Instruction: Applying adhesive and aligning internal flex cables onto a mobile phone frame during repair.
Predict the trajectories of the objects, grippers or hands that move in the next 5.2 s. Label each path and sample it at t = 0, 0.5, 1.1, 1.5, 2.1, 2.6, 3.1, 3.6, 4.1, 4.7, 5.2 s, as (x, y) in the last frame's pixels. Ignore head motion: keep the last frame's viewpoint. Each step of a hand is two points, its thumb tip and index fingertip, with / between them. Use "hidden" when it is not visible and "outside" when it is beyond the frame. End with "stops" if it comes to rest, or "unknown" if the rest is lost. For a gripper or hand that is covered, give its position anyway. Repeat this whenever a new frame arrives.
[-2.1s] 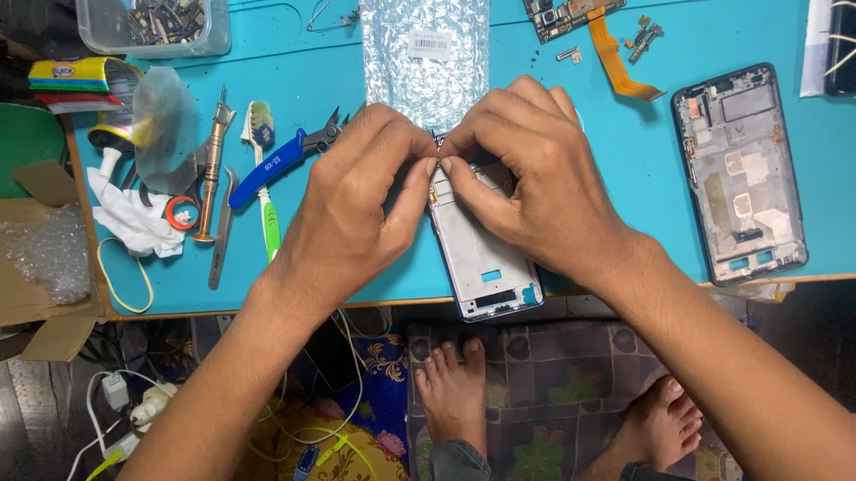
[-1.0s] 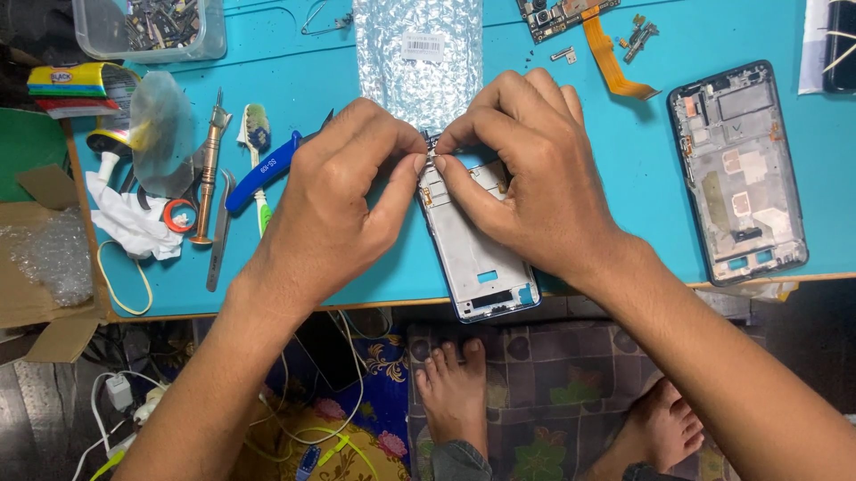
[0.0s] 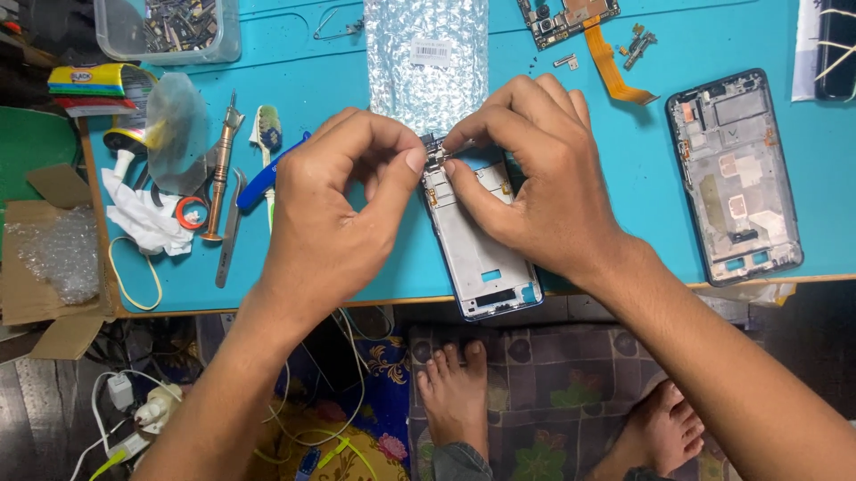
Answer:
tiny flex cable connector piece: (436, 156) (445, 208) (447, 206) (444, 196) (445, 193) (441, 188) (443, 189) (441, 184) stops
left hand: (415, 151)/(417, 170) (437, 203)/(439, 227) (431, 200)/(447, 213) (426, 201)/(430, 203) (429, 190)/(433, 191) (427, 187)/(432, 188) (430, 187)/(438, 186) (427, 192)/(437, 181) (426, 189)/(433, 180) (430, 183)/(434, 176) (427, 184)/(432, 185)
right hand: (450, 162)/(450, 150) (455, 207)/(448, 199) (458, 197)/(459, 205) (462, 190)/(469, 206) (458, 181)/(452, 203) (451, 184)/(448, 191) (453, 175)/(450, 194) (449, 176)/(451, 212) (441, 178)/(438, 206) (448, 176)/(442, 200) (449, 170)/(445, 202)

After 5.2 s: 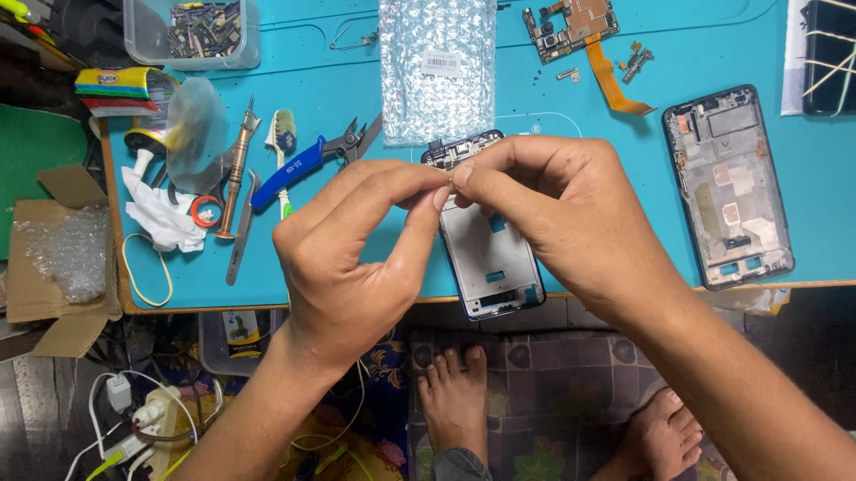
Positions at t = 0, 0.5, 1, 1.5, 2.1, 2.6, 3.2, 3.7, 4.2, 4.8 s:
tiny flex cable connector piece: (451, 180) (449, 179) (450, 183) (446, 182) (444, 163) stops
left hand: (438, 182)/(443, 183) (440, 182)/(439, 181) (435, 183)/(438, 181) (432, 185)/(433, 181) (430, 165)/(433, 165) (437, 160)/(437, 160) (438, 156)/(437, 165) (432, 155)/(435, 169) (435, 160)/(437, 158) (424, 163)/(434, 157)
right hand: (458, 170)/(453, 201) (458, 172)/(452, 195) (456, 173)/(452, 195) (453, 174)/(448, 194) (458, 169)/(454, 144) (454, 166)/(458, 157) (454, 164)/(455, 157) stops

